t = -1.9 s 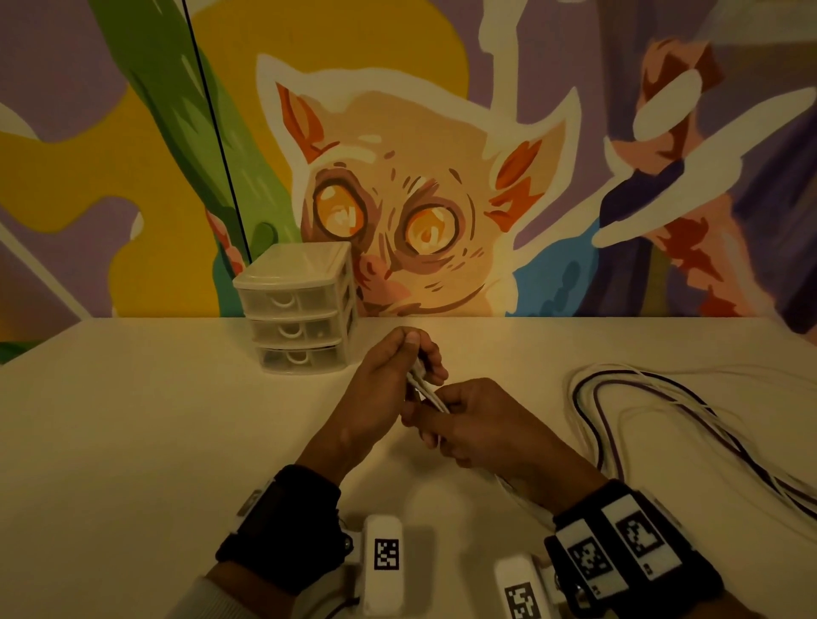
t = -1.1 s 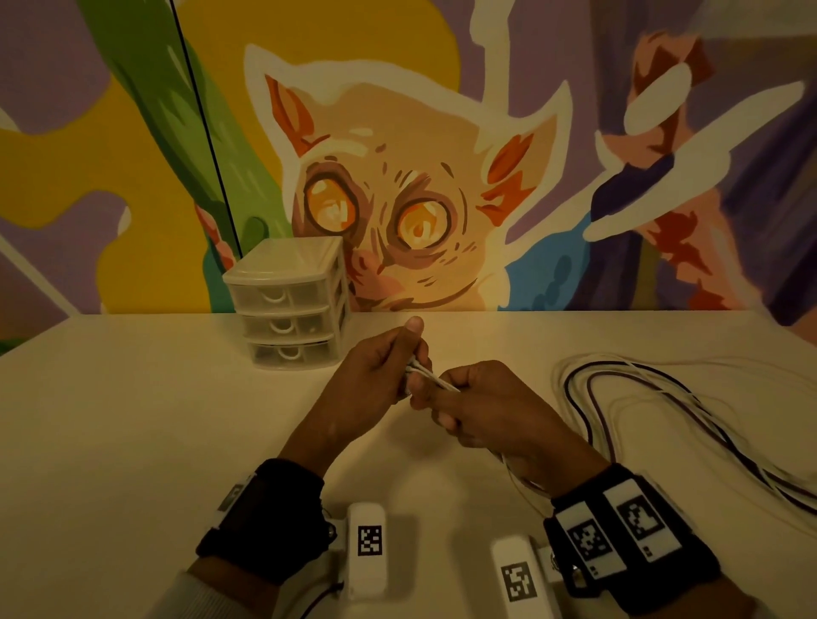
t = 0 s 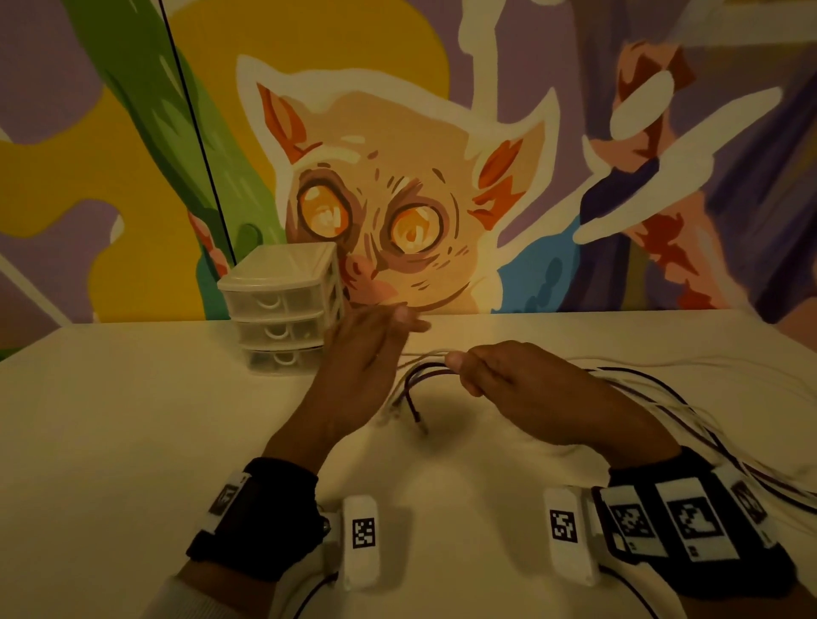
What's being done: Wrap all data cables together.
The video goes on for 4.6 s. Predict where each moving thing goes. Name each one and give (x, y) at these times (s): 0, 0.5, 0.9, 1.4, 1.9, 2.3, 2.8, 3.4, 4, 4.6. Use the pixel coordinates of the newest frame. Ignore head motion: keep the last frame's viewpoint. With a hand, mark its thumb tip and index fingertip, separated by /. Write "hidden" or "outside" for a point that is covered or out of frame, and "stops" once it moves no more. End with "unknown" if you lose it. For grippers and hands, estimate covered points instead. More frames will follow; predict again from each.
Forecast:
bundle of black and white data cables: (437, 365) (428, 319) (433, 297) (428, 300) (420, 337) (423, 339) (418, 359) (407, 357) (404, 362) (408, 329)
left hand: (397, 314)/(427, 333) (371, 293)/(379, 340) (388, 304)/(405, 337) (382, 311)/(418, 303) (371, 313)/(420, 310) (381, 313)/(416, 304) (372, 287)/(406, 295) (356, 285)/(392, 300) (347, 281)/(368, 300) (355, 280)/(398, 290)
right hand: (454, 351)/(480, 397) (458, 339)/(466, 385) (474, 305)/(449, 354) (465, 330)/(449, 349) (449, 357)/(436, 368) (398, 379)/(417, 380) (426, 413)/(438, 424) (425, 394)/(432, 390) (424, 389)/(427, 381) (423, 367)/(424, 399)

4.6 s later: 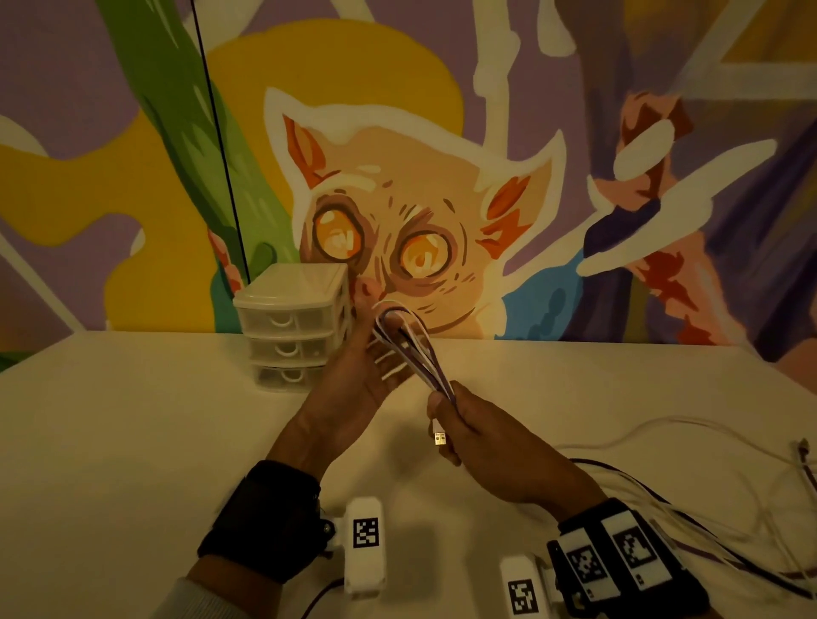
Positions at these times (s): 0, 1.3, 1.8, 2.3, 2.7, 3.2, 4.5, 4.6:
bundle of black and white data cables: (416, 355) (404, 366) (401, 368) (357, 387) (364, 395) (397, 412) (421, 400) (421, 399)
left hand: (369, 306)/(408, 316) (387, 303)/(424, 332) (382, 301)/(412, 345) (322, 295)/(341, 325) (331, 295)/(350, 339) (409, 313)/(434, 346) (423, 399)/(423, 386) (422, 394)/(424, 388)
right hand: (430, 393)/(429, 424) (409, 414)/(410, 445) (405, 419)/(401, 437) (423, 447)/(449, 463) (473, 400)/(466, 419) (471, 382)/(468, 380) (515, 344)/(501, 370) (515, 346)/(504, 373)

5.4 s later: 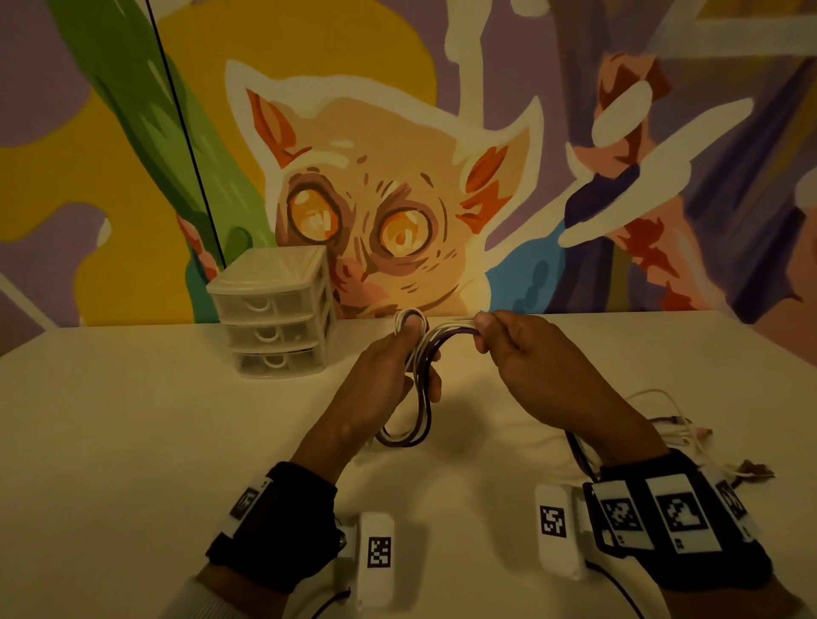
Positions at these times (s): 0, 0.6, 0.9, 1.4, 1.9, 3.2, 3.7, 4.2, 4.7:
bundle of black and white data cables: (416, 378) (419, 375) (416, 377) (409, 383) (378, 373) (373, 368) (386, 364) (385, 362) (372, 374)
left hand: (408, 314)/(439, 360) (416, 312)/(442, 369) (427, 312)/(442, 362) (403, 308)/(419, 352) (361, 298)/(373, 348) (384, 311)/(390, 328) (396, 306)/(402, 322) (399, 308)/(406, 329) (366, 300)/(384, 337)
right hand: (483, 312)/(481, 349) (477, 311)/(472, 346) (469, 320)/(468, 356) (459, 328)/(452, 352) (437, 348)/(422, 384) (372, 443)/(395, 435) (380, 442)/(382, 434) (393, 432)/(395, 437) (382, 441)/(387, 437)

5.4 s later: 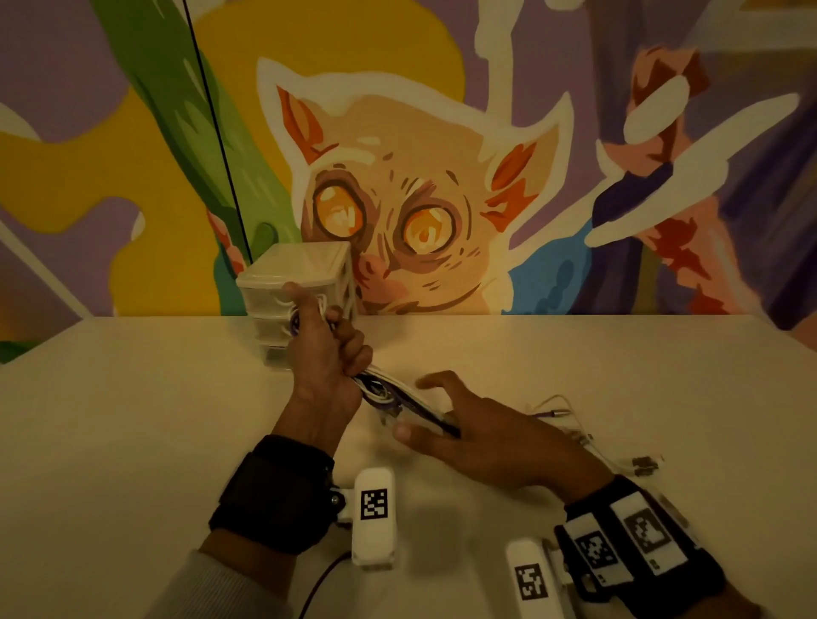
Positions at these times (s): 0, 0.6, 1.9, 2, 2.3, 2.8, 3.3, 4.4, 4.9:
bundle of black and white data cables: (360, 373) (342, 360) (431, 379) (431, 385) (432, 390) (421, 389) (428, 394) (423, 386) (428, 381)
left hand: (292, 281)/(335, 320) (239, 292)/(316, 312) (425, 292)/(461, 359) (473, 339)/(480, 365) (482, 432)/(479, 391) (464, 401)/(449, 384) (467, 393)/(471, 381) (412, 293)/(443, 354) (420, 290)/(433, 359)
right hand: (399, 427)/(413, 395) (434, 399)/(453, 416) (437, 362)/(445, 353) (443, 356)/(450, 353) (440, 375)/(473, 348) (470, 350)/(452, 350) (458, 353)/(455, 331) (485, 309)/(483, 292) (475, 316)/(475, 303)

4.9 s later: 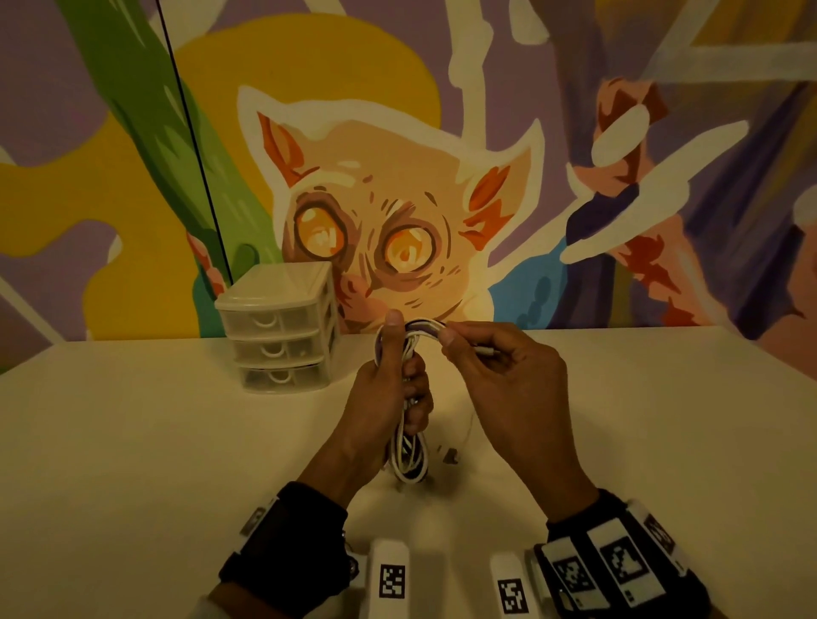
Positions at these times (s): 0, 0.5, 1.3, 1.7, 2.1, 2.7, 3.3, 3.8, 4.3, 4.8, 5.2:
bundle of black and white data cables: (407, 402) (405, 395) (376, 384) (337, 386) (320, 382) (331, 387) (379, 394) (387, 384) (406, 382) (407, 373) (404, 372)
left hand: (397, 312)/(412, 379) (387, 322)/(431, 356) (357, 313)/(390, 331) (302, 313)/(320, 340) (293, 319)/(307, 342) (317, 313)/(337, 335) (414, 345)/(404, 365) (398, 335)/(416, 350) (418, 336)/(441, 331) (418, 327)/(435, 320) (420, 330)/(436, 324)
right hand: (451, 336)/(451, 323) (425, 358)/(429, 341) (434, 358)/(447, 358) (386, 474)/(392, 426) (402, 434)/(409, 405) (417, 411)/(406, 391) (389, 410)/(411, 392) (382, 423)/(408, 382) (390, 425)/(410, 376) (383, 414)/(407, 371) (385, 404)/(404, 378)

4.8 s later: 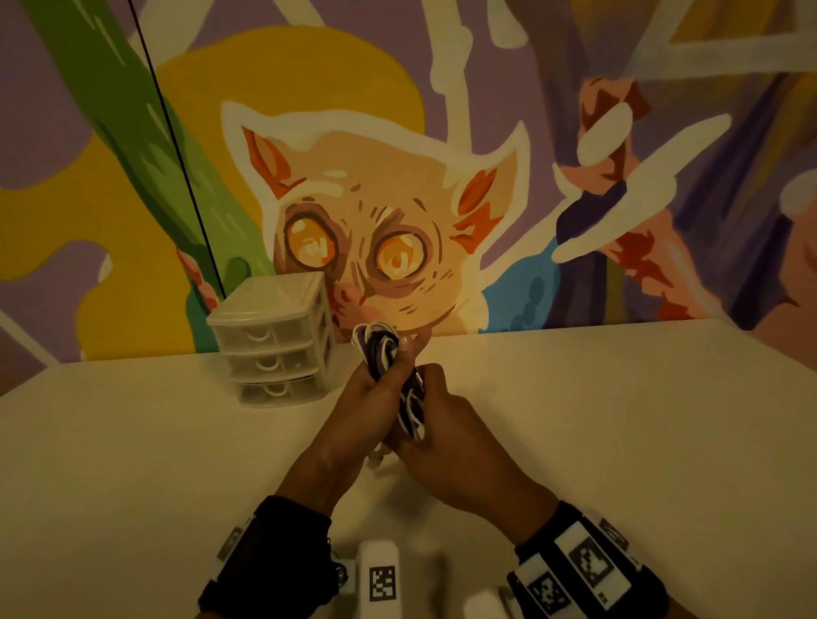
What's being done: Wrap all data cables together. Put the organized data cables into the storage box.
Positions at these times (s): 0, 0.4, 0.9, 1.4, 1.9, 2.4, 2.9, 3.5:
bundle of black and white data cables: (401, 383) (398, 382) (395, 387) (398, 383) (384, 385) (378, 380) (391, 383) (283, 287)
left hand: (409, 336)/(427, 327) (412, 339)/(428, 332) (411, 341)/(428, 336) (411, 342)/(428, 335) (409, 339)/(420, 348) (392, 322)/(407, 344) (243, 338)/(245, 342) (266, 378)/(255, 329)
right hand: (378, 425)/(402, 380) (380, 415)/(398, 387) (368, 436)/(394, 390) (385, 424)/(403, 387) (375, 428)/(395, 390) (371, 398)/(389, 365) (377, 391)/(397, 390) (265, 298)/(283, 294)

